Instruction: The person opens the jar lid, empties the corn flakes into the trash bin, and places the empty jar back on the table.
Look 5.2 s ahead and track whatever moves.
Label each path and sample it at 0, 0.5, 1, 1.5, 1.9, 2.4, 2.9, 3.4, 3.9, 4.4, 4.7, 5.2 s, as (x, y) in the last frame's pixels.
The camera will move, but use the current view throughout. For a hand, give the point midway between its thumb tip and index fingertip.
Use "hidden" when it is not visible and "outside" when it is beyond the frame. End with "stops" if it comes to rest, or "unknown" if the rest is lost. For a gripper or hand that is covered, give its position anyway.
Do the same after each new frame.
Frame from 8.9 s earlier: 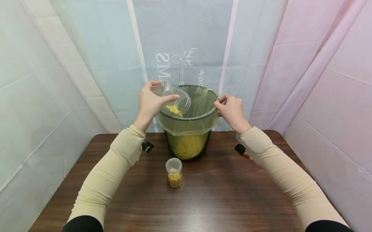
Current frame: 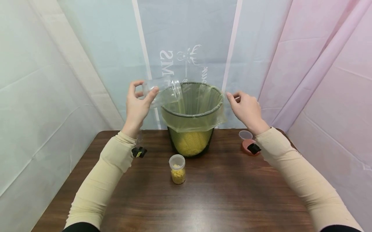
wide clear plastic jar: (162, 92) (152, 94) (145, 97) (144, 99) (145, 104) (146, 108) (144, 112) (141, 116) (141, 118) (143, 124) (143, 126) (141, 132)
left hand: (153, 84) (144, 90) (141, 99) (141, 103) (142, 106) (142, 111) (142, 115) (142, 115) (143, 119) (146, 125) (145, 128) (143, 134)
right hand: (233, 95) (235, 99) (236, 103) (237, 107) (238, 113) (240, 120) (237, 126) (235, 132) (232, 140) (232, 145) (233, 146) (235, 149)

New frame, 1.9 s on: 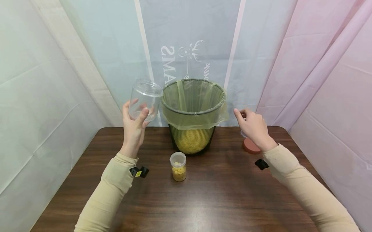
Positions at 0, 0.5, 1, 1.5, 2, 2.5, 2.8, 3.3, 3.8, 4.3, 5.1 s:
wide clear plastic jar: (145, 101) (147, 106) (145, 110) (142, 113) (142, 115) (144, 121) (144, 124) (142, 130) (139, 134) (136, 139) (131, 141)
left hand: (142, 103) (143, 108) (143, 112) (143, 112) (144, 116) (147, 122) (146, 125) (144, 132) (141, 136) (138, 140) (132, 142)
right hand: (241, 112) (242, 118) (240, 124) (237, 130) (234, 139) (234, 143) (235, 145) (237, 148) unknown

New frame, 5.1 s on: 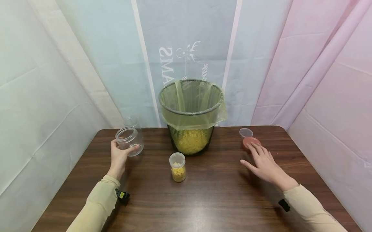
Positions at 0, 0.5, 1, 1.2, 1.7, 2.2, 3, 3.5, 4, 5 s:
left hand: (131, 143) (129, 143) (128, 143) (128, 142) (127, 143) (127, 143) (125, 141) (121, 140) (131, 144) (150, 152)
right hand: (249, 154) (253, 155) (255, 157) (257, 157) (258, 158) (259, 157) (259, 156) (254, 157) (249, 159) (230, 163)

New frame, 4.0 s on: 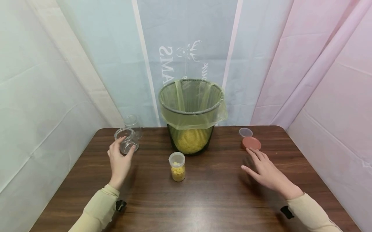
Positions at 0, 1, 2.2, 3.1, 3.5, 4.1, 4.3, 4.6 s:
left hand: (130, 143) (150, 152) (168, 167) (170, 169) (170, 169) (172, 169) (173, 169) (176, 168)
right hand: (248, 159) (230, 163) (203, 158) (180, 160) (178, 161) (181, 161) (182, 161) (185, 160)

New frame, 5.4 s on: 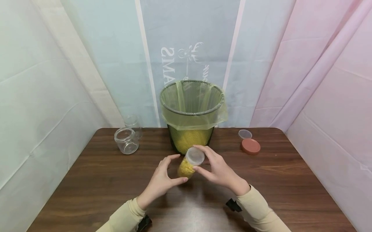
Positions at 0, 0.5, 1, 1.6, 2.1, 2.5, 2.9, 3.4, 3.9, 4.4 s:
narrow lidded jar of corn flakes: (191, 163) (195, 160) (198, 158) (198, 158) (198, 159) (200, 159) stops
left hand: (187, 169) (193, 167) (199, 166) (199, 167) (199, 167) (200, 167) stops
right hand: (196, 158) (204, 155) (209, 151) (209, 151) (211, 146) (209, 144) (210, 145) (213, 142) stops

